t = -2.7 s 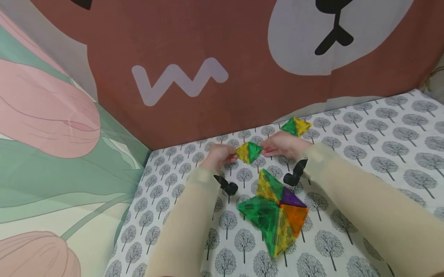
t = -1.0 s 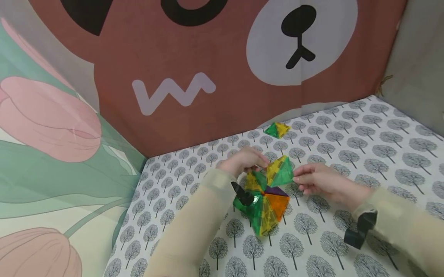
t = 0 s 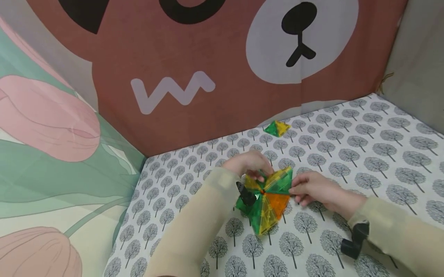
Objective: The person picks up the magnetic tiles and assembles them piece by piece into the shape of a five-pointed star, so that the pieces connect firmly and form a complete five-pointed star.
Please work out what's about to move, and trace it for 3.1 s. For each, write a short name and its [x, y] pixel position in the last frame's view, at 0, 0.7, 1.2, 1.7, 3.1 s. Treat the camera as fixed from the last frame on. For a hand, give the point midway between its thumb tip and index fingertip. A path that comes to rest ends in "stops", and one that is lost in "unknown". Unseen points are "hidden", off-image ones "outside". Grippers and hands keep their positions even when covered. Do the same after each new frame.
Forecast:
multicolored magnetic tile star assembly: [262, 202] [262, 202] [260, 200] [255, 191] hidden
green and yellow magnetic tile piece: [280, 182] [279, 183] [278, 182] [261, 169] hidden
left hand: [275, 173] [251, 161] [249, 165] [232, 170] unknown
right hand: [291, 192] [298, 197] [296, 198] [293, 166] unknown

